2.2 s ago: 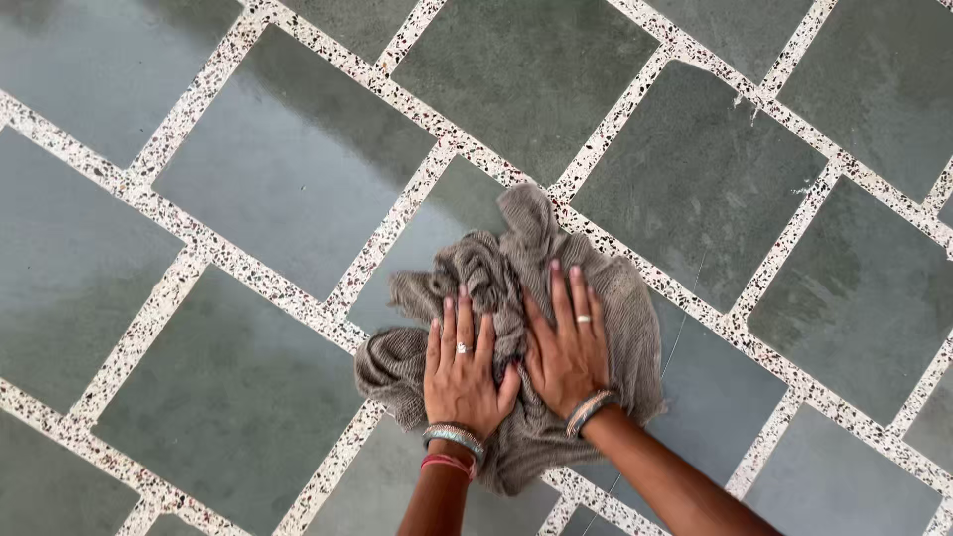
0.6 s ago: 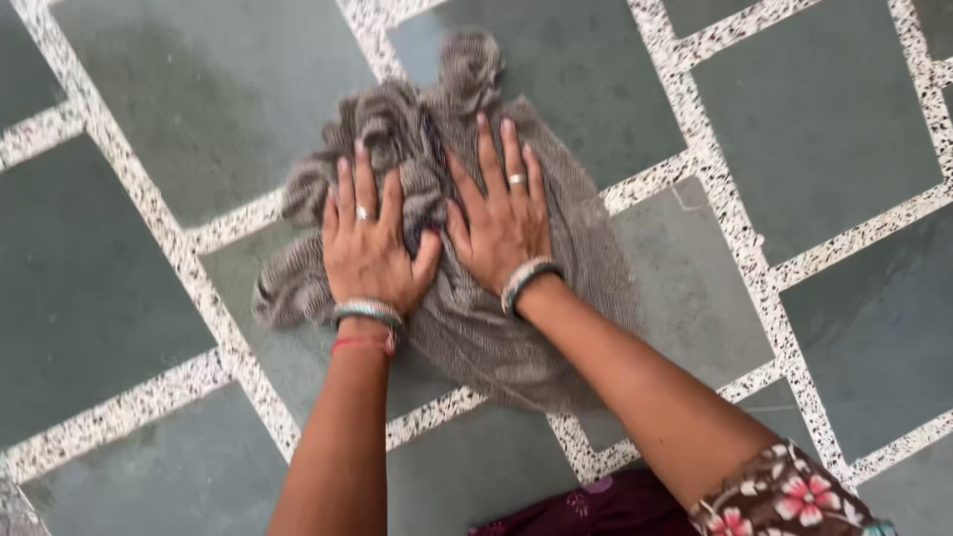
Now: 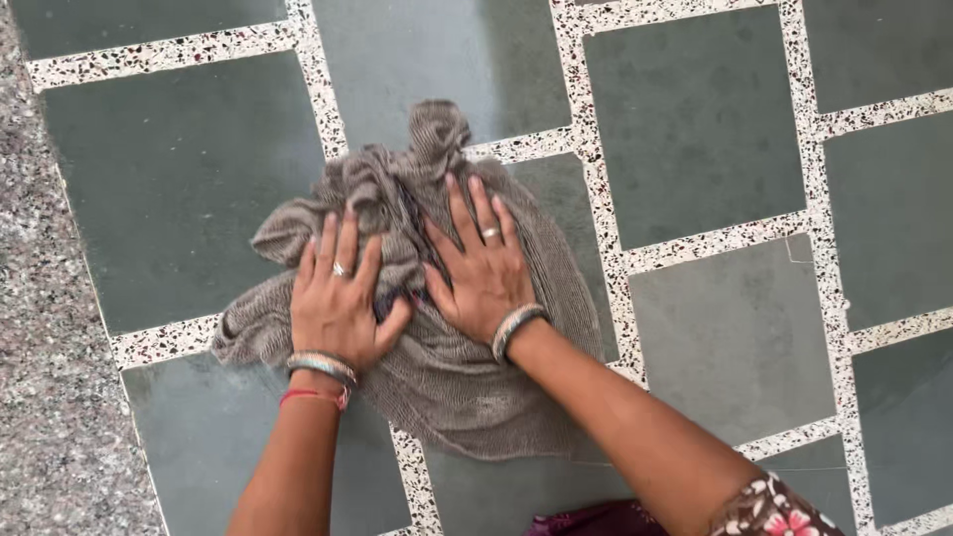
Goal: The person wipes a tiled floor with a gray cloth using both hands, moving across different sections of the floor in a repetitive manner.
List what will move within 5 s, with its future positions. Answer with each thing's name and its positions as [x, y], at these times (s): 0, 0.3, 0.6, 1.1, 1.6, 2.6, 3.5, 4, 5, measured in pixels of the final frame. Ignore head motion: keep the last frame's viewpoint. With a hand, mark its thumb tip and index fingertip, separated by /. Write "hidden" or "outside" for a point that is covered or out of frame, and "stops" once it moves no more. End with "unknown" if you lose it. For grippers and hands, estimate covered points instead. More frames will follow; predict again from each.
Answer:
gray cleaning cloth: [420, 295] [382, 364] [316, 378] [244, 472] [149, 441] [183, 469] outside outside outside
left hand: [403, 296]/[376, 235] [377, 399]/[335, 343] [307, 400]/[262, 345] [249, 482]/[201, 421] [161, 452]/[91, 399] [189, 478]/[123, 428] outside/[73, 504] outside outside
right hand: [433, 265]/[433, 214] [386, 372]/[376, 324] [322, 363]/[313, 317] [256, 447]/[249, 398] [170, 428]/[149, 373] [194, 432]/[182, 383] [153, 513]/[128, 469] outside outside/[200, 500]

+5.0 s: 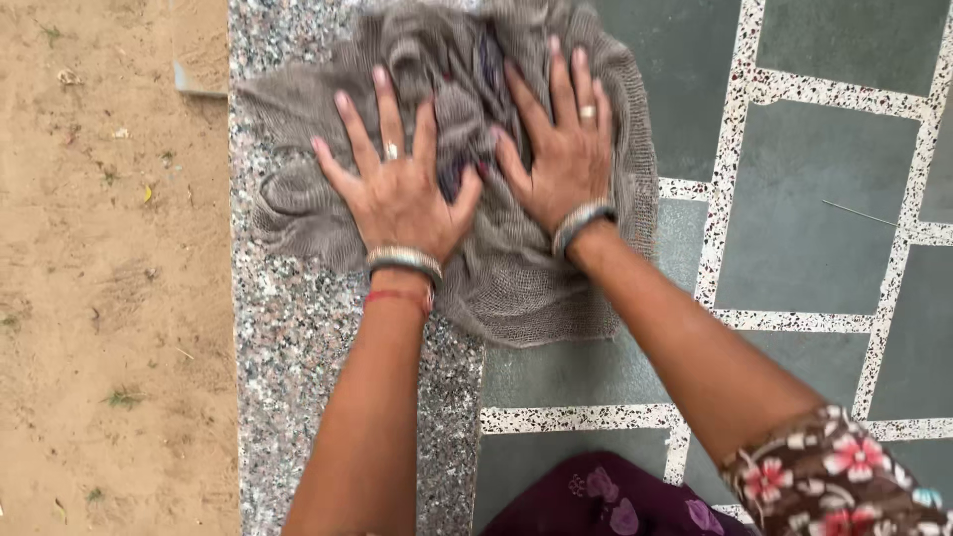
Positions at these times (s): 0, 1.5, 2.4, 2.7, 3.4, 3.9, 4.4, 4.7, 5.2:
gray cleaning cloth: [469, 167] [718, 318] [878, 249] [908, 348] outside [946, 389] [824, 378] [748, 462] [667, 387]
left hand: [467, 184]/[426, 120] [729, 325]/[728, 259] [880, 236]/[896, 176] [913, 362]/[928, 301] outside [952, 396]/outside [819, 374]/[826, 321] [727, 477]/[726, 422] [647, 403]/[632, 349]
right hand: [498, 147]/[512, 80] [739, 304]/[766, 258] [917, 221]/outside [921, 343]/outside outside outside [842, 355]/[874, 325] [743, 457]/[773, 414] [669, 377]/[694, 329]

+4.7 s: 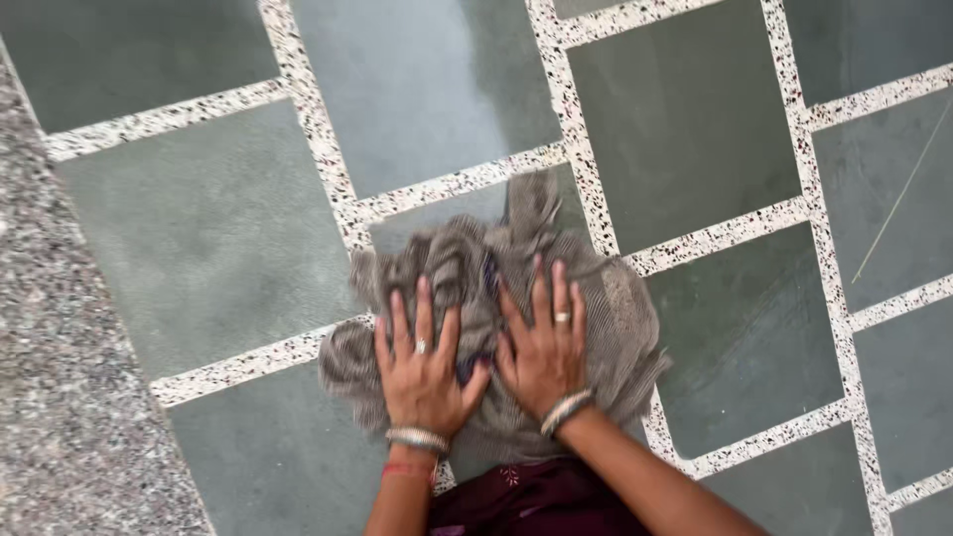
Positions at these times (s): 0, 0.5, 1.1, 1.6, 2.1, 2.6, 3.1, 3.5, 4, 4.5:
gray cleaning cloth: [496, 335] [371, 286] [241, 352] [120, 387] outside outside [354, 494] [454, 370] [603, 373] [681, 393]
left hand: [485, 359]/[455, 300] [365, 310]/[319, 261] [242, 380]/[176, 343] [105, 386]/[37, 352] outside outside [387, 510]/[311, 467] [457, 368]/[403, 314] [602, 381]/[592, 312] [680, 407]/[690, 335]
right hand: [497, 331]/[499, 274] [370, 275]/[350, 215] [243, 349]/[210, 300] [94, 352]/[55, 306] [104, 534]/[79, 494] outside [387, 476]/[374, 438] [481, 340]/[473, 303] [636, 348]/[636, 312] [708, 381]/[713, 345]

